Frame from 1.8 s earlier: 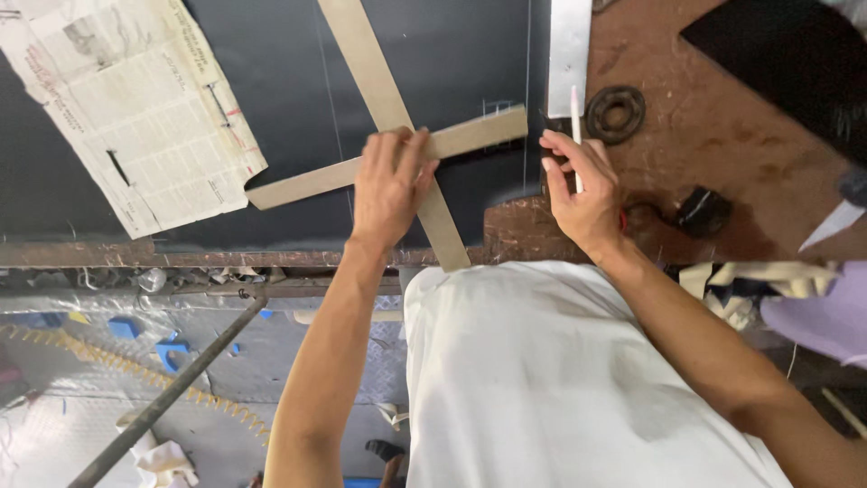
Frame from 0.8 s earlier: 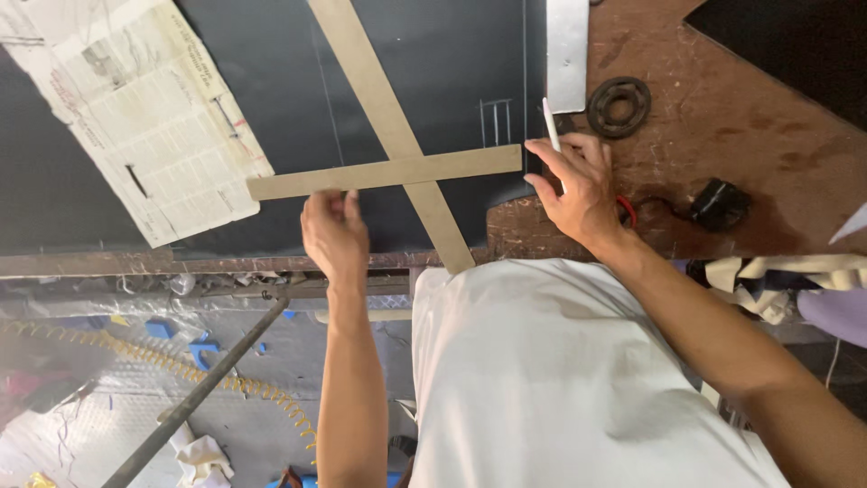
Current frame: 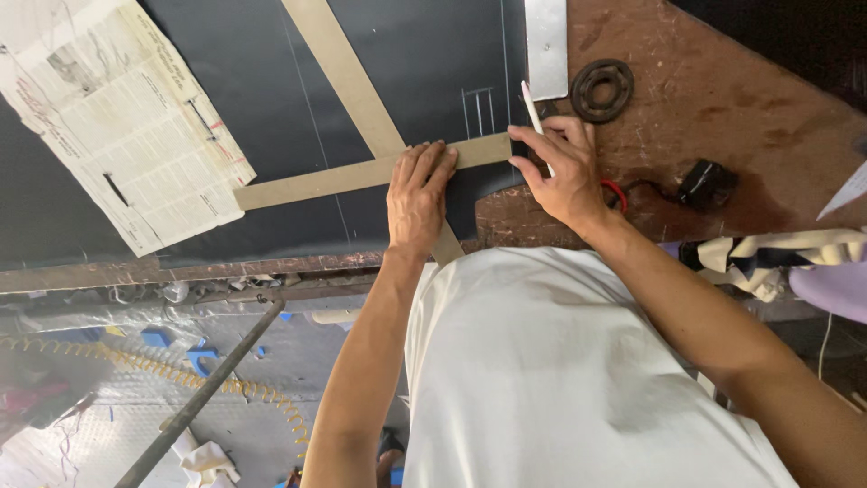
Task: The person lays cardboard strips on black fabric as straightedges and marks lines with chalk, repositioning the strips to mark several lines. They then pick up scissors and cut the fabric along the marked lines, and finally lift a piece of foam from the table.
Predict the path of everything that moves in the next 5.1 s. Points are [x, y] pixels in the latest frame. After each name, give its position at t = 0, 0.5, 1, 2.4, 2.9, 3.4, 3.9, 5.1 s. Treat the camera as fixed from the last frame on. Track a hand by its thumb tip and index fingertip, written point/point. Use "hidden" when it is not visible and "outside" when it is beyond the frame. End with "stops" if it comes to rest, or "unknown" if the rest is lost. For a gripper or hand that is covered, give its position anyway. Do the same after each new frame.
short cardboard strip: [374, 172] [372, 171] [372, 172] [368, 174] [370, 172] [367, 156] [364, 129] [363, 125]
white chalk pencil: [538, 126] [538, 125] [538, 126] [507, 126] [521, 116] [570, 47] [561, 74] [537, 105]
left hand: [446, 171]/[452, 149] [440, 174]/[454, 148] [440, 178]/[455, 149] [441, 182]/[454, 150] [442, 181]/[456, 148] [433, 165]/[452, 126] [432, 136]/[456, 105] [438, 137]/[456, 106]
right hand: [512, 161]/[512, 129] [514, 163]/[511, 123] [512, 162]/[509, 124] [500, 138]/[492, 133] [511, 127]/[503, 121] [552, 48]/[536, 32] [548, 78]/[535, 57] [529, 124]/[513, 94]

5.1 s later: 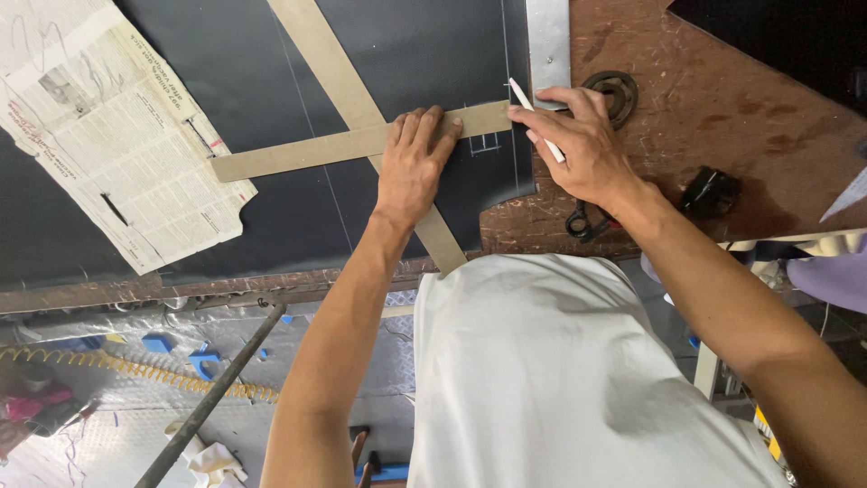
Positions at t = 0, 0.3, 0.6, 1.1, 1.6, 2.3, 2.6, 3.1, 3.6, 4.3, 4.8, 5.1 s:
short cardboard strip: [363, 142] [362, 143] [354, 147] [339, 152] [334, 154] [337, 168] [398, 233] [420, 309] [416, 277] [643, 92] [544, 139] [306, 315]
long cardboard strip: [333, 70] [333, 70] [333, 70] [333, 70] [333, 70] [333, 70] [333, 70] [333, 70] [333, 70] [329, 91] [373, 81] [357, 58]
white chalk pencil: [536, 119] [543, 112] [532, 86] [499, 89] [492, 95] [569, 75] [563, 164] [541, 220] [568, 197] [704, 137] [684, 122] [557, 162]
left hand: [437, 150]/[455, 120] [439, 150]/[455, 119] [441, 151]/[455, 117] [443, 150]/[455, 118] [441, 148]/[454, 119] [430, 158]/[452, 123] [471, 231]/[494, 207] [509, 258]/[511, 246] [493, 240]/[491, 227] [441, 209]/[388, 176] [450, 214]/[414, 164] [383, 190]/[346, 153]
right hand: [529, 137]/[512, 109] [529, 131]/[517, 106] [519, 92]/[510, 90] [488, 96]/[480, 92] [479, 104]/[475, 100] [554, 85]/[541, 68] [545, 189]/[531, 170] [525, 253]/[519, 222] [536, 229]/[540, 203] [638, 148]/[682, 111] [612, 149]/[664, 96] [548, 161]/[536, 136]

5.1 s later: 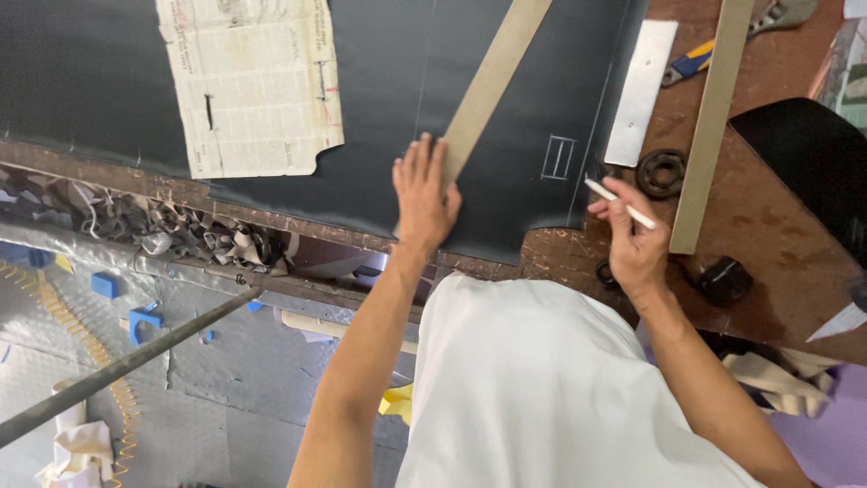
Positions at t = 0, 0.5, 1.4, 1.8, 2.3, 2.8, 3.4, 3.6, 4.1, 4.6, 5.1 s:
long cardboard strip: [499, 65] [480, 45] [396, 27] [364, 50] [379, 49] [384, 39] [386, 39] [385, 45] [385, 41] [390, 33] [402, 5]
white chalk pencil: [620, 205] [589, 221] [499, 265] [439, 259] [455, 261] [463, 236] [455, 227] [451, 239] [495, 235] [454, 231] [383, 164]
large newspaper pattern: [251, 34] [251, 34] [251, 34] [192, 18] [194, 35] [199, 36] [199, 36] [199, 36] [199, 36] [199, 36] [207, 52]
left hand: [450, 188]/[438, 143] [398, 195]/[382, 169] [326, 162]/[327, 162] [338, 187]/[318, 149] [347, 190]/[308, 134] [347, 190]/[308, 133] [349, 188]/[307, 131] [346, 189]/[308, 132] [347, 189]/[308, 131] [340, 192]/[339, 158] [293, 233]/[268, 168]
right hand: [615, 200]/[609, 180] [571, 209]/[564, 214] [486, 250]/[488, 236] [430, 247]/[434, 233] [440, 256]/[441, 242] [453, 224]/[456, 214] [445, 220]/[444, 209] [446, 222]/[446, 214] [482, 219]/[484, 214] [440, 214]/[442, 200] [355, 167]/[384, 122]

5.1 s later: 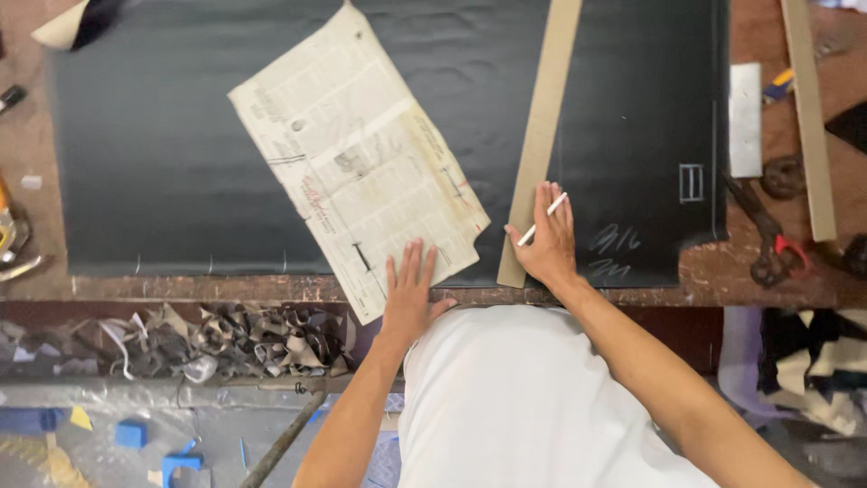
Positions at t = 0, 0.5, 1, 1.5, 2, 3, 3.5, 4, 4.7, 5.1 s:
long cardboard strip: [550, 88] [532, 165] stops
white chalk pencil: [542, 220] [554, 220] [605, 252] [645, 271] [676, 272] outside hidden hidden outside outside
large newspaper pattern: [359, 156] [381, 175] [410, 199] [411, 195] [400, 200] outside outside outside outside outside
left hand: [455, 304]/[430, 245] [425, 307]/[439, 285] [383, 197]/[385, 192] [385, 173]/[358, 136] [374, 175]/[352, 172] outside outside/[857, 62] outside outside outside
right hand: [509, 229]/[542, 183] [524, 238]/[540, 192] [570, 255]/[588, 219] [608, 266]/[630, 236] [645, 267]/[667, 240] outside unknown

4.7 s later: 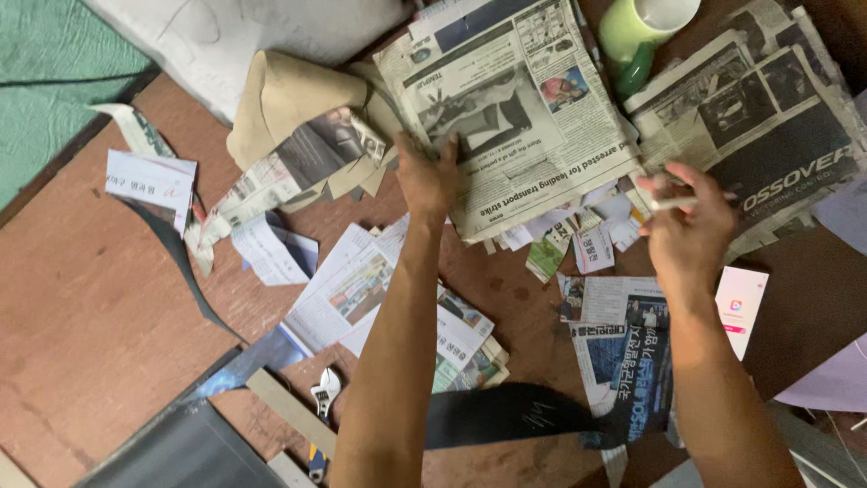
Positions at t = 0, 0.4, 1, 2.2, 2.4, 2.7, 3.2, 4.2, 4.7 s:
short cardboard strip: [305, 420] [305, 420] [305, 420] [305, 420] [305, 420] [305, 420] [305, 420] [305, 420] [374, 472]
white chalk pencil: [688, 202] [586, 340] outside outside outside outside outside outside outside
large newspaper pattern: [508, 115] [509, 135] stops
left hand: [448, 140]/[416, 131] [437, 385]/[423, 367] outside outside outside outside outside outside outside
right hand: [660, 189]/[662, 170] [569, 367]/[556, 352] outside outside outside outside outside outside outside

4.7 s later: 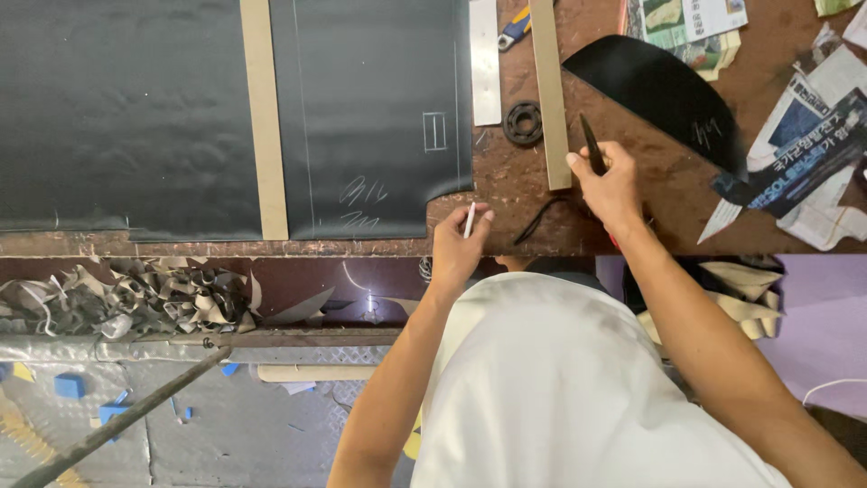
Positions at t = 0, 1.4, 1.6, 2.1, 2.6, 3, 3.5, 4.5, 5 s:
short cardboard strip: [549, 75] [665, 49] stops
white chalk pencil: [469, 221] hidden hidden [612, 94] [642, 110] stops
red and black handled scissors: [600, 174] [685, 159] [697, 156] [689, 152] [686, 168] [684, 184] [661, 183] [568, 234] [539, 230]
flat silver metal plate: [485, 62] [543, 70] [542, 71] stops
left hand: [488, 214]/[486, 207] [552, 89]/[537, 49] [556, 78]/[542, 52] [601, 103]/[590, 59] [547, 167]/[547, 139] [402, 201]/[399, 183] [273, 145]/[270, 125] outside outside
right hand: [566, 155]/[579, 153] [663, 151]/[667, 146] [677, 144]/[682, 136] [681, 151]/[697, 131] [672, 198]/[697, 181] [688, 193]/[687, 189] [649, 216]/[675, 193] [533, 267]/[555, 246] [518, 265]/[535, 237]

